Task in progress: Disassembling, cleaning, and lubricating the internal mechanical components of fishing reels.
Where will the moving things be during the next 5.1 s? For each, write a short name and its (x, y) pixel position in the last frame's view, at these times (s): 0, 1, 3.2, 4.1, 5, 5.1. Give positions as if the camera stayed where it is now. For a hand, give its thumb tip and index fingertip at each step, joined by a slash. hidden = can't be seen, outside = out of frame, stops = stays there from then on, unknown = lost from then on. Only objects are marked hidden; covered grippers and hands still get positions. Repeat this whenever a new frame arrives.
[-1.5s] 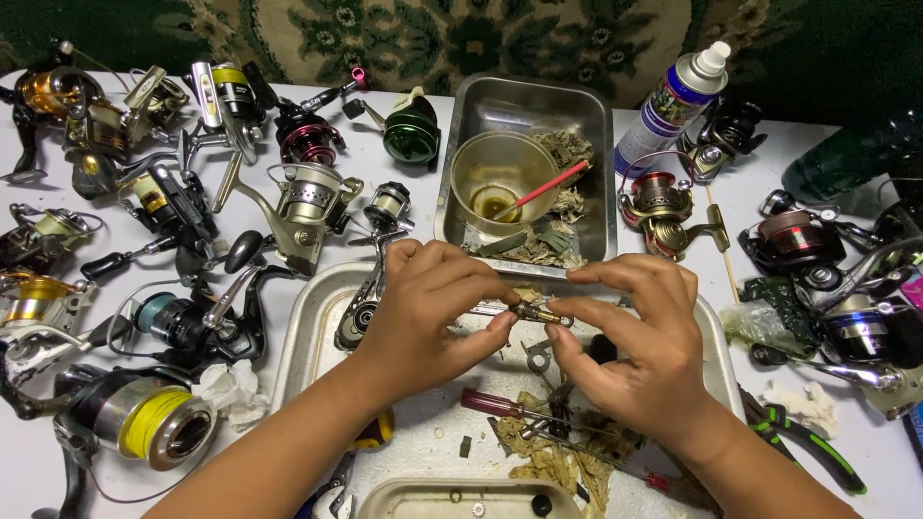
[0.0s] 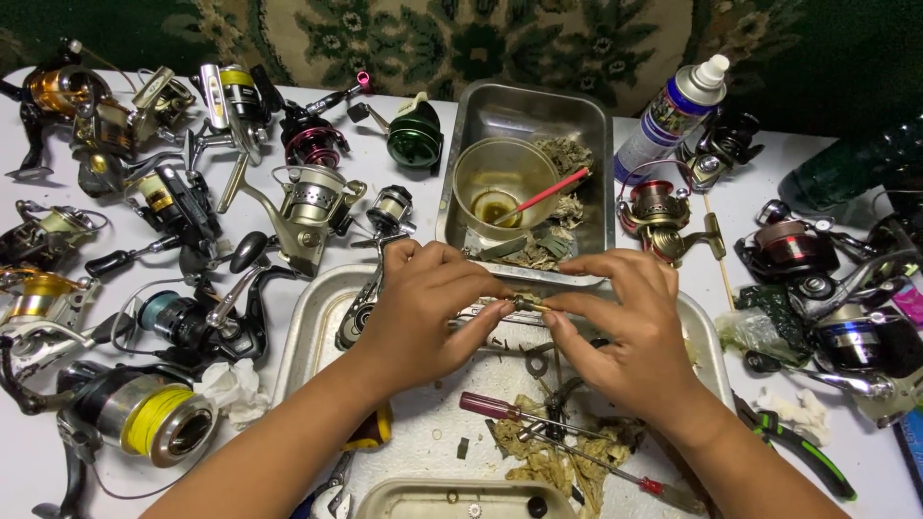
small metal pinion gear shaft: (528, 303) hidden (493, 217) stops
plastic bottle of green liquid: (845, 166) (845, 166) (393, 204) (350, 224) (359, 231) (360, 230)
blue bottle cap: hidden outside (472, 104) (695, 73) (738, 122) (740, 122)
left hand: (511, 317)/(508, 296) (486, 186)/(475, 180) (384, 334)/(300, 52) (369, 289)/(418, 156) (399, 280)/(423, 198) (398, 281)/(429, 199)
right hand: (547, 315)/(546, 305) outside (463, 105)/(472, 127) (678, 114)/outside (722, 152)/(854, 4) (724, 149)/(855, 3)

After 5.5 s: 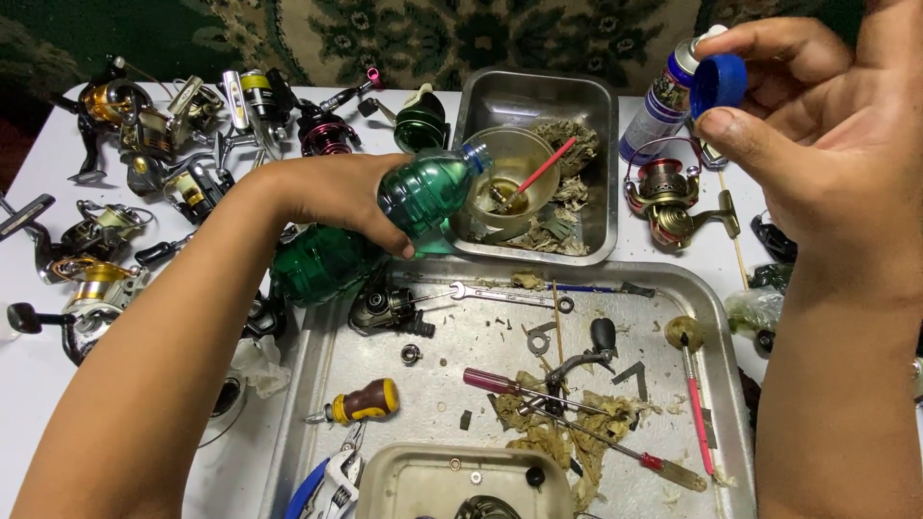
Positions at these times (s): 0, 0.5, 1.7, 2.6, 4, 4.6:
plastic bottle of green liquid: (381, 218) (383, 218) (399, 186) (489, 82) (859, 100) (859, 100)
blue bottle cap: (718, 87) (690, 96) (529, 109) hidden hidden hidden
small red-handled brush: (542, 167) (542, 167) (542, 167) (542, 167) (542, 167) (522, 185)
left hand: (403, 258)/(435, 182) (405, 258)/(432, 179) (424, 252)/(460, 100) (463, 167)/outside (470, 174)/(482, 161) (482, 179)/(490, 181)
right hand: (704, 115)/outside (676, 131)/outside (529, 134)/outside outside outside (547, 184)/(536, 164)

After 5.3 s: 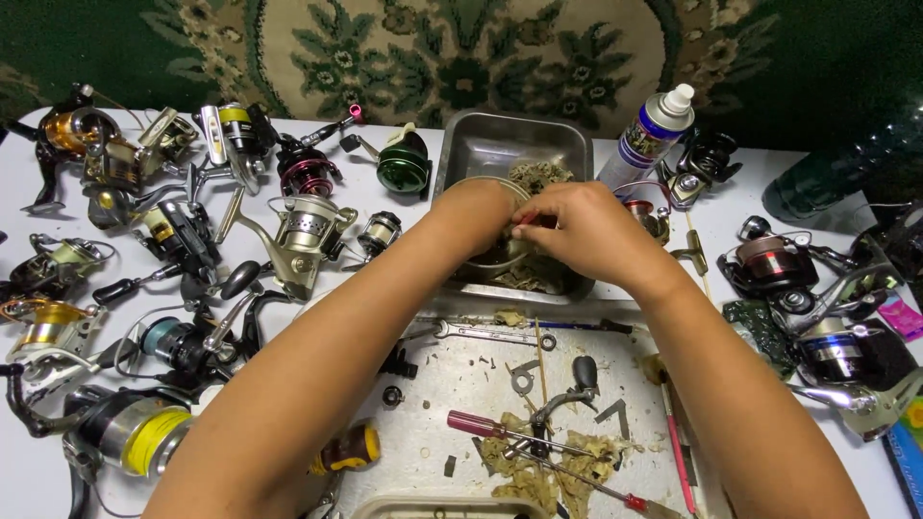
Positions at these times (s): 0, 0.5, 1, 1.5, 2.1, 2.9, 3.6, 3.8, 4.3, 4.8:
small red-handled brush: (519, 223) (531, 215) (549, 205) (538, 207) (527, 221) (537, 219) (543, 217) (536, 222) (536, 225) (542, 218)
left hand: (487, 218)/(490, 225) (480, 221)/(481, 224) (470, 233)/(470, 221) (468, 231)/(471, 218) (460, 230)/(467, 215) (456, 227)/(461, 216) (458, 221)/(459, 217) (460, 221)/(459, 218) (457, 223)/(457, 222) (458, 229)/(463, 210)
right hand: (523, 231)/(515, 223) (522, 226)/(513, 213) (536, 212)/(530, 199) (527, 204)/(522, 197) (516, 228)/(512, 219) (526, 216)/(524, 206) stops

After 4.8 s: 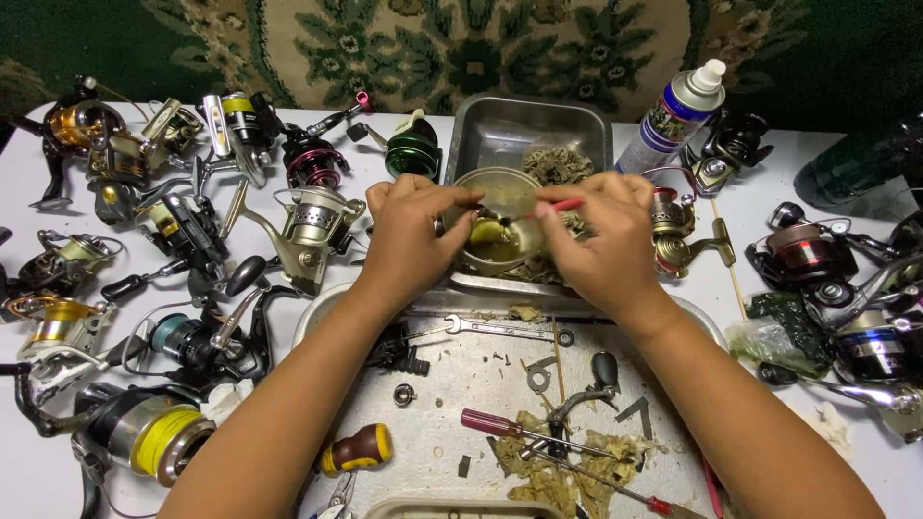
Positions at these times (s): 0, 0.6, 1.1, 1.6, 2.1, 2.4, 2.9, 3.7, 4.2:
small metal pinion gear shaft: (480, 211) (485, 212) (483, 213) (486, 200) (497, 211) (499, 206) (500, 207) (480, 205) (481, 209)
small red-handled brush: (560, 206) (558, 205) (556, 211) (537, 215) (537, 205) (530, 202) (524, 221) (566, 187) (557, 208)
left hand: (469, 219)/(473, 199) (471, 222)/(475, 172) (470, 223)/(472, 167) (472, 206)/(482, 192) (481, 220)/(487, 199) (484, 227)/(491, 202) (500, 212)/(503, 202) (467, 209)/(471, 201) (462, 216)/(470, 204)
right hand: (542, 207)/(539, 197) (542, 205)/(541, 193) (540, 208)/(537, 198) (522, 217)/(518, 205) (520, 208)/(517, 199) (510, 207)/(506, 197) (505, 214)/(501, 209) (548, 186)/(546, 178) (534, 203)/(530, 193)

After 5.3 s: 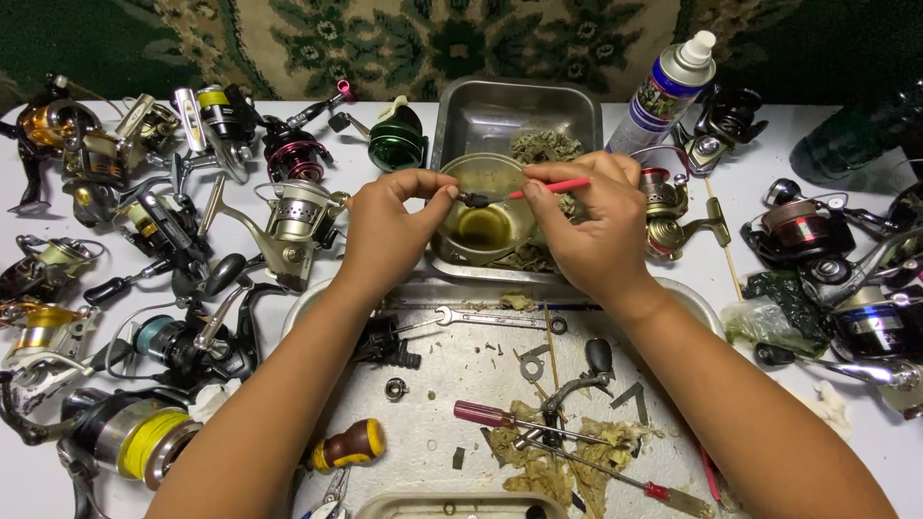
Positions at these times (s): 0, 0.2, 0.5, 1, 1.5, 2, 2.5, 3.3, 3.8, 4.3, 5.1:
small red-handled brush: (554, 186) (561, 184) (542, 194) (543, 196) (544, 189) (555, 174) (551, 179) (546, 187) (551, 183) (558, 177) (540, 206)
right hand: (531, 180)/(530, 167) (537, 179)/(534, 165) (513, 196)/(512, 180) (522, 194)/(519, 180) (521, 190)/(516, 176) (540, 174)/(535, 160) (532, 178)/(531, 162) (528, 184)/(525, 166) (531, 183)/(528, 169) (536, 177)/(537, 166) (515, 201)/(511, 189)

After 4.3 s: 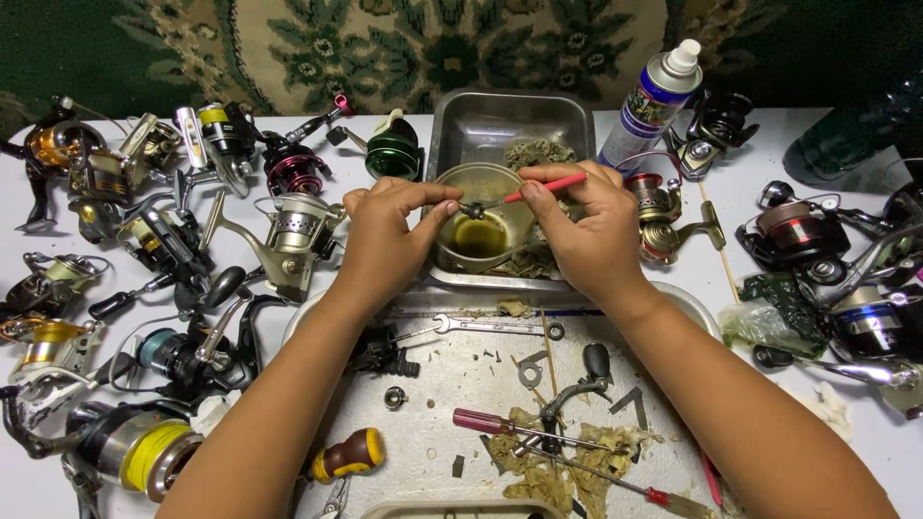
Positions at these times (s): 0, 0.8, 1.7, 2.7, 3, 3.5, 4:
small red-handled brush: (548, 186) (531, 214) (539, 203) (528, 212) (524, 220) (534, 205) (532, 207)
right hand: (527, 186)/(527, 175) (507, 210)/(502, 198) (515, 203)/(511, 190) (505, 214)/(500, 202) (499, 219)/(497, 208) (512, 208)/(509, 192) (510, 209)/(510, 195)

